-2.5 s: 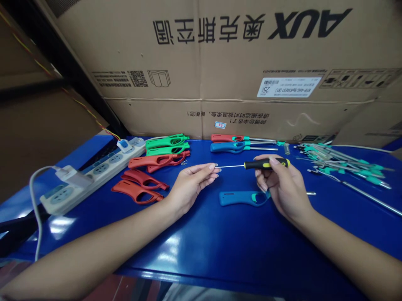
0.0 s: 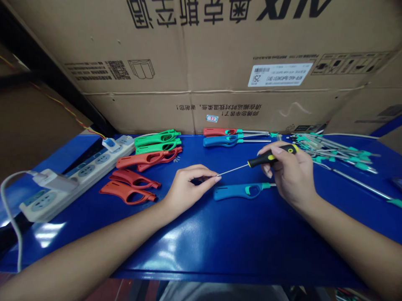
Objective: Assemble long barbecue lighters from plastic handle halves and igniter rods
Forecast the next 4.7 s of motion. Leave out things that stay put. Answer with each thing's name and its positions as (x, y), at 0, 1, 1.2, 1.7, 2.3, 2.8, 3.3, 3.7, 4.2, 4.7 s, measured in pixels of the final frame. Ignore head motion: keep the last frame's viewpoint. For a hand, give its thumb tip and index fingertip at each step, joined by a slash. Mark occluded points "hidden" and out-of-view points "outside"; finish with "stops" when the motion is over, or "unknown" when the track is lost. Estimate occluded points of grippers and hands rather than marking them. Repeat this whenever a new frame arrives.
black and yellow screwdriver: (259, 161) (264, 166) (264, 161) (256, 168) (253, 171) (245, 169) (231, 169) (238, 170) (237, 174) (235, 170)
blue barbecue lighter: (245, 191) (241, 191) (242, 192) (244, 196) (241, 196) (241, 196) (243, 199) stops
tiny metal screw: (219, 175) (226, 196) (225, 190) (228, 197) (225, 197) (225, 197) hidden hidden hidden hidden
left hand: (220, 178)/(222, 179) (231, 203)/(233, 187) (225, 204)/(230, 183) (235, 212)/(236, 192) (235, 211)/(237, 194) (235, 212)/(236, 193) (234, 212)/(236, 193) (234, 212)/(236, 193) (232, 206)/(238, 193) (233, 208)/(239, 192)
right hand: (270, 147)/(262, 154) (251, 174)/(269, 133) (252, 168)/(277, 128) (243, 177)/(255, 141) (241, 181)/(253, 148) (237, 187)/(239, 146) (226, 177)/(213, 150) (228, 175)/(222, 153) (234, 173)/(224, 150) (241, 165)/(220, 151)

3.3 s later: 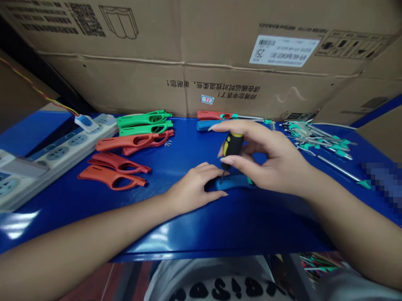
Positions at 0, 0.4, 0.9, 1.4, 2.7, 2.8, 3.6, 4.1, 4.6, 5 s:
black and yellow screwdriver: (231, 150) (238, 151) (237, 155) (235, 151) (243, 157) (244, 156) (239, 152) (237, 154) (243, 157) (239, 159)
right hand: (225, 159)/(212, 130) (228, 156)/(222, 134) (235, 154)/(224, 130) (243, 145)/(220, 131) (235, 159)/(228, 140) (241, 151)/(231, 133) (247, 139)/(228, 128) (246, 151)/(222, 136) (234, 167)/(229, 147) (239, 161)/(226, 153)

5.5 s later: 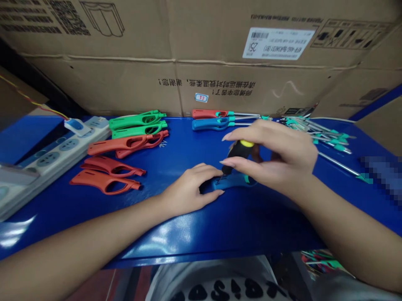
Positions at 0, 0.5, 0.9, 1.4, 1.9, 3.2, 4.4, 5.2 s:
black and yellow screwdriver: (236, 154) (238, 158) (242, 159) (230, 161) (230, 155) (217, 168) (308, 117) (285, 133)
blue barbecue lighter: (236, 181) (236, 181) (236, 180) (236, 180) (236, 181) hidden (231, 168) (220, 131)
left hand: (223, 192)/(228, 179) (223, 192)/(229, 176) (224, 192)/(228, 177) (223, 192)/(227, 179) (223, 192)/(230, 178) (223, 189)/(227, 184) (206, 176)/(212, 165) (206, 136)/(207, 131)
right hand: (225, 160)/(223, 142) (228, 159)/(223, 143) (230, 160)/(225, 143) (235, 159)/(217, 146) (238, 152)/(213, 140) (219, 171)/(202, 155) (290, 113)/(296, 107) (277, 135)/(278, 136)

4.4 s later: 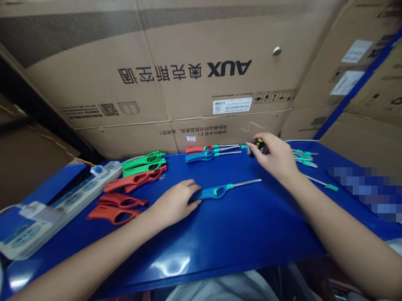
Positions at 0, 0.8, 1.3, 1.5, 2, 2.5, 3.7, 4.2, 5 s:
black and yellow screwdriver: (257, 148) (258, 158) (258, 157) (257, 158) stops
blue barbecue lighter: (218, 191) (208, 162) stops
red handle half: (127, 181) (127, 181) (127, 181) (127, 181) (157, 174) (136, 180) (212, 191) (219, 204) (218, 204)
red handle half: hidden hidden hidden hidden hidden hidden (212, 186) (211, 187) (201, 182)
left hand: (198, 201)/(203, 191) (198, 167)/(199, 163) (200, 167)/(201, 161) (200, 167)/(201, 160) (172, 178)/(172, 167) (142, 183)/(138, 177) (207, 196)/(209, 185) (208, 196)/(209, 183) (215, 212)/(215, 201)
right hand: (248, 146)/(252, 141) (255, 160)/(257, 160) (255, 160)/(257, 161) (255, 161)/(258, 160) (242, 167)/(241, 169) (237, 177)/(235, 178) (228, 197)/(230, 191) (226, 189)/(232, 192) (270, 150)/(269, 147)

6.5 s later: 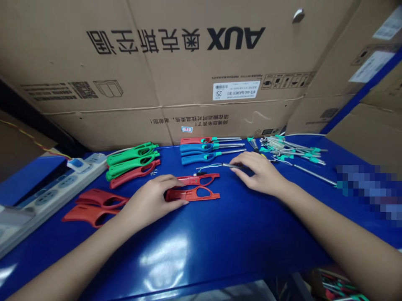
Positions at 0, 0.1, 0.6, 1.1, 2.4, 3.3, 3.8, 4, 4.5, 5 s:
metal igniter rod with wires: (231, 166) (229, 169) (221, 183) (222, 192) (223, 194) (221, 197) (220, 194) (221, 194) (222, 199) (219, 207)
left hand: (188, 200)/(187, 189) (191, 196)/(185, 181) (192, 196)/(195, 184) (189, 192)/(192, 186) (187, 192)/(192, 190) (187, 196)/(191, 195) (186, 194)/(190, 195) (185, 194)/(189, 194) (183, 197)/(187, 196) (184, 197)/(188, 196)
right hand: (234, 169)/(231, 167) (230, 174)/(227, 171) (222, 187)/(218, 185) (226, 196)/(223, 197) (231, 194)/(229, 197) (226, 198)/(226, 199) (227, 194)/(224, 196) (228, 196)/(226, 197) (230, 201)/(229, 202) (227, 208)/(227, 210)

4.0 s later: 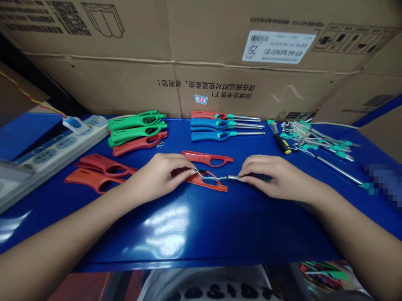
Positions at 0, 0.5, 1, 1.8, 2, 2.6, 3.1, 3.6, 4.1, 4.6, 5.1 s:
metal igniter rod with wires: (235, 177) (237, 182) (232, 190) (233, 180) (234, 179) (235, 178) (235, 178) (236, 178) (237, 179) (238, 179) (233, 179)
left hand: (195, 172)/(198, 172) (193, 174)/(197, 174) (194, 175)/(198, 174) (196, 178)/(198, 180) (196, 179)/(199, 182) (195, 185)/(193, 181) (196, 183)/(197, 179) (194, 187)/(197, 179) (190, 191)/(200, 181) (195, 191)/(200, 185) (206, 192)/(217, 184)
right hand: (243, 180)/(239, 181) (245, 185)/(242, 186) (239, 192)/(238, 194) (239, 181)/(242, 184) (240, 179)/(242, 182) (241, 178)/(243, 182) (242, 179)/(243, 183) (242, 179)/(242, 183) (240, 180)/(242, 180) (236, 177)/(239, 178) (224, 186)/(222, 186)

